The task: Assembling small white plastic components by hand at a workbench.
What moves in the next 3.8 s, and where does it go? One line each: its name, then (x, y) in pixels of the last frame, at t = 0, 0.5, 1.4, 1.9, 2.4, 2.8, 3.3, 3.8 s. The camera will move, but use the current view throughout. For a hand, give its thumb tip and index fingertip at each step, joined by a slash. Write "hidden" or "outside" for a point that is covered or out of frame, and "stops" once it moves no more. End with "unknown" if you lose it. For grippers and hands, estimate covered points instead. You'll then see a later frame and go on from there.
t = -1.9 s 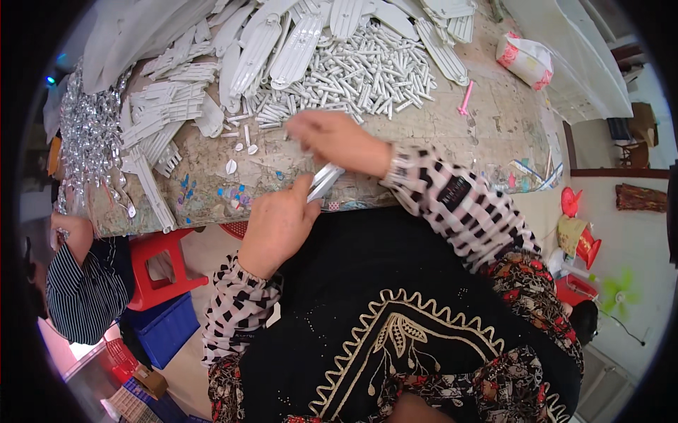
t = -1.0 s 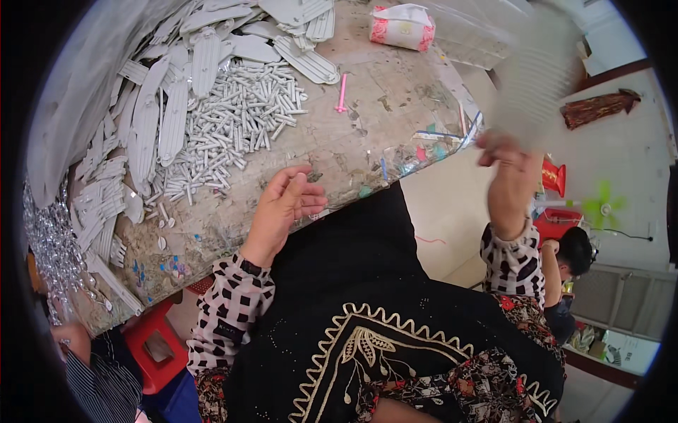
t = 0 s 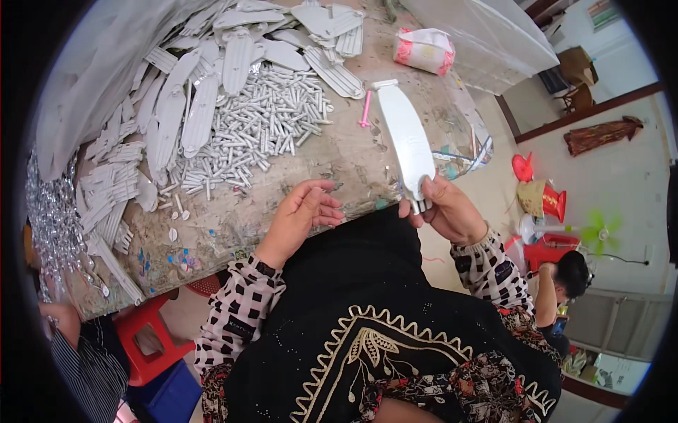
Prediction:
white hinged plastic assembly: (405, 143) (376, 145) hidden hidden hidden hidden hidden hidden
white pronged plastic base: (117, 271) (117, 271) (111, 272) (165, 230) (245, 235) (226, 213) (229, 244) (227, 242)
white ribbed oval plastic cover: (334, 72) (334, 72) (334, 72) (334, 72) (334, 72) (334, 72) (329, 69) (374, 113)
left hand: (314, 186)/(331, 185) (289, 199)/(299, 192) (128, 286)/(116, 287) (180, 264)/(149, 241) (237, 260)/(213, 196) (204, 215)/(216, 181) (194, 217)/(228, 195) (196, 220)/(229, 197)
right hand: (429, 173)/(405, 181) (415, 133)/(406, 151) (331, 215)/(317, 208) (319, 218)/(301, 202) (309, 215)/(282, 204) (279, 239)/(255, 207) (344, 86)/(356, 68) (397, 137)/(399, 119)

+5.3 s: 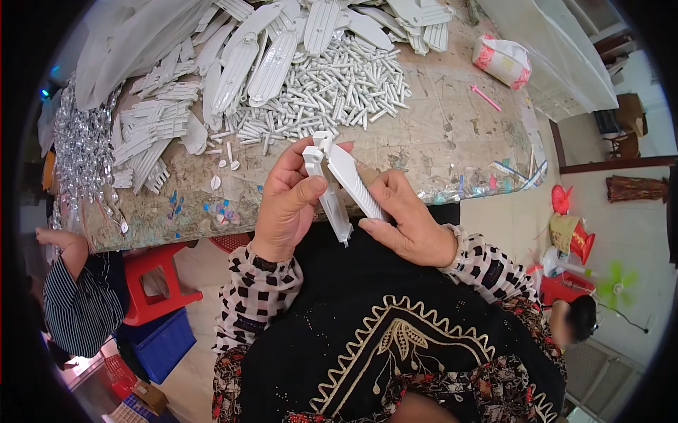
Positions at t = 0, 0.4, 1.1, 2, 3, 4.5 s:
white pronged plastic base: (328, 198) (330, 207) (332, 193) (379, 194) (281, 193) (282, 199)
white ribbed oval plastic cover: (353, 182) (346, 188) (341, 187) (388, 203) (286, 197) (288, 204)
left hand: (319, 179)/(320, 134) (322, 182)/(321, 144) (338, 176)/(337, 145) (389, 228)/(380, 192) (277, 218)/(267, 210) (279, 218)/(271, 213)
right hand: (366, 227)/(360, 187) (360, 236)/(355, 185) (366, 208)/(369, 153) (405, 195)/(400, 173) (301, 165)/(297, 153) (266, 168)/(267, 170)

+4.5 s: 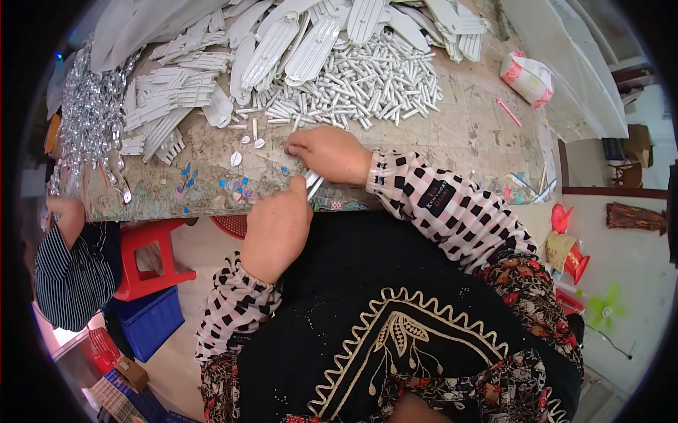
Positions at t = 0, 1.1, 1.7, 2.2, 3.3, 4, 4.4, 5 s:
white pronged plastic base: (307, 182) (522, 155) (579, 178) (524, 135) hidden hidden hidden hidden
white ribbed oval plastic cover: (315, 187) (522, 147) (581, 172) (520, 126) hidden hidden hidden hidden
white pronged plastic base: hidden hidden hidden hidden (145, 101) (250, 134) (336, 156) (285, 184)
left hand: (301, 201)/(293, 195) (412, 162)/(413, 160) (391, 162)/(403, 165) (370, 154)/(388, 163) (151, 117)/(151, 92) (249, 153)/(270, 126) (303, 169)/(300, 125) (243, 151)/(289, 130)
right hand: (293, 148)/(293, 150) (511, 201)/(513, 189) (557, 215)/(551, 210) (556, 155)/(536, 160) (430, 192)/(419, 185) (380, 187)/(367, 174) (359, 199)/(350, 202) (307, 82)/(307, 62)

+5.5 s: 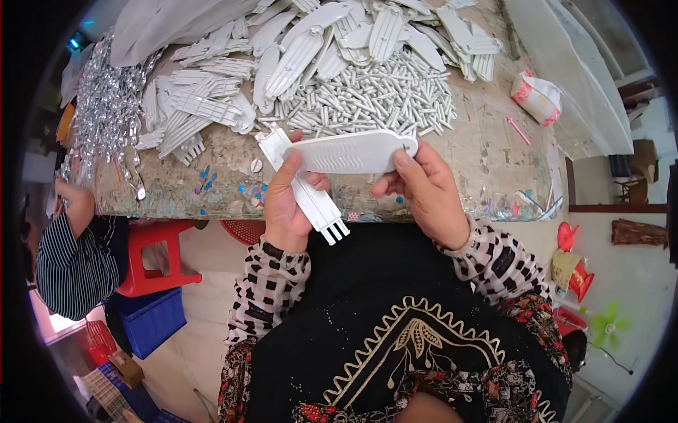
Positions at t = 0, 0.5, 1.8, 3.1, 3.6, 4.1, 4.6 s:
white pronged plastic base: (303, 185) (327, 183) (347, 176) (288, 190) (298, 184) (296, 192) (294, 191)
white ribbed oval plastic cover: (352, 152) (375, 167) (364, 177) (296, 193) (303, 187) (301, 195) (299, 196)
small white plastic pin: hidden hidden hidden (307, 131) (314, 167) hidden hidden
left hand: (290, 151)/(300, 134) (320, 146)/(334, 133) (352, 166)/(356, 142) (294, 204)/(284, 202) (293, 203)/(284, 200) (294, 205)/(286, 195) (293, 206)/(284, 202)
right hand: (398, 154)/(384, 141) (391, 204)/(386, 157) (363, 220)/(371, 163) (325, 147)/(317, 140) (324, 174)/(321, 168) (303, 179)/(310, 170) (268, 157)/(280, 159)

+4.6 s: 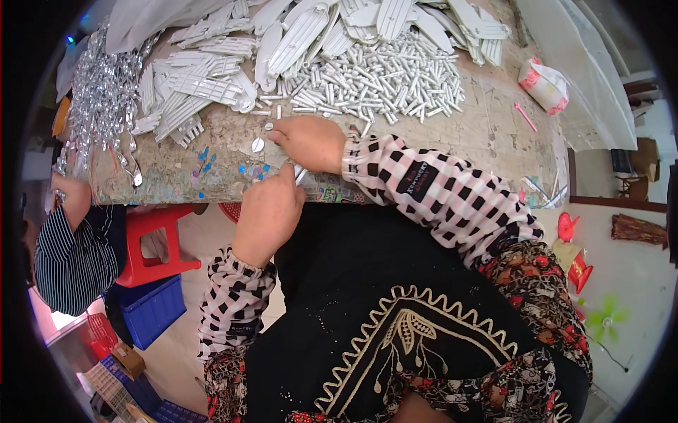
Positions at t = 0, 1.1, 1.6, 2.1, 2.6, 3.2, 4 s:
white pronged plastic base: (297, 172) (543, 173) (557, 151) hidden hidden hidden hidden
white ribbed oval plastic cover: (302, 177) (536, 171) (557, 144) hidden hidden hidden hidden
white pronged plastic base: (204, 88) (204, 88) (204, 88) (204, 88) (203, 93) (238, 148) (293, 173)
white ribbed oval plastic cover: (393, 15) (393, 15) (393, 15) (393, 15) (393, 15) (393, 15) (443, 148)
left hand: (295, 187)/(286, 183) (413, 157)/(421, 163) (392, 164)/(406, 170) (304, 173)/(312, 160) (206, 102)/(211, 80) (216, 127)/(217, 116) (268, 125)/(311, 117)
right hand: (270, 137)/(282, 139) (548, 201)/(545, 205) (538, 195)/(532, 201) (615, 92)/(588, 84) (486, 204)/(475, 184) (422, 71)/(413, 55) (454, 141)/(446, 117)

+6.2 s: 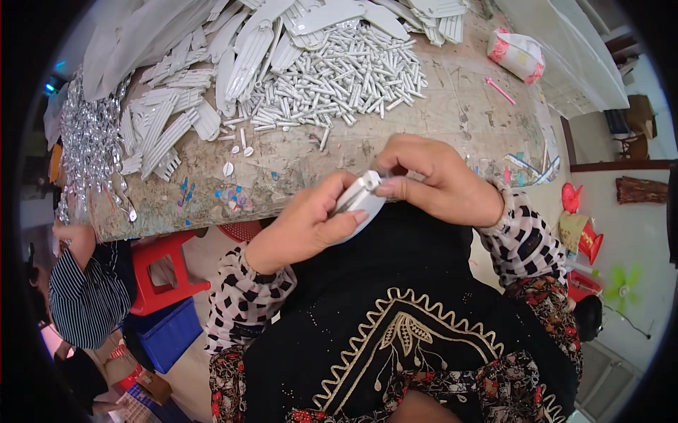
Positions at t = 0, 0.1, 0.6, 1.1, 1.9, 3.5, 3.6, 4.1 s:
white pronged plastic base: (351, 198) (353, 202) (304, 186) (294, 173) (294, 177) (425, 138) (550, 114) (650, 213)
white ribbed oval plastic cover: (362, 210) (363, 212) (311, 191) (298, 180) (296, 184) (424, 131) (552, 107) (657, 211)
small white plastic pin: (324, 139) (324, 139) (323, 142) (310, 160) hidden hidden hidden hidden
left hand: (361, 212)/(360, 192) (364, 225)/(360, 203) (311, 208)/(301, 191) (291, 196)/(281, 187) (283, 196)/(283, 186) (365, 132)/(378, 127) (353, 148)/(371, 147) (319, 144)/(360, 151)
right hand: (384, 187)/(377, 172) (386, 197)/(379, 184) (341, 145)/(334, 137) (326, 157)/(321, 150) (299, 173)/(307, 166) (447, 187)/(451, 175) (535, 169)/(535, 168) (610, 208)/(595, 196)

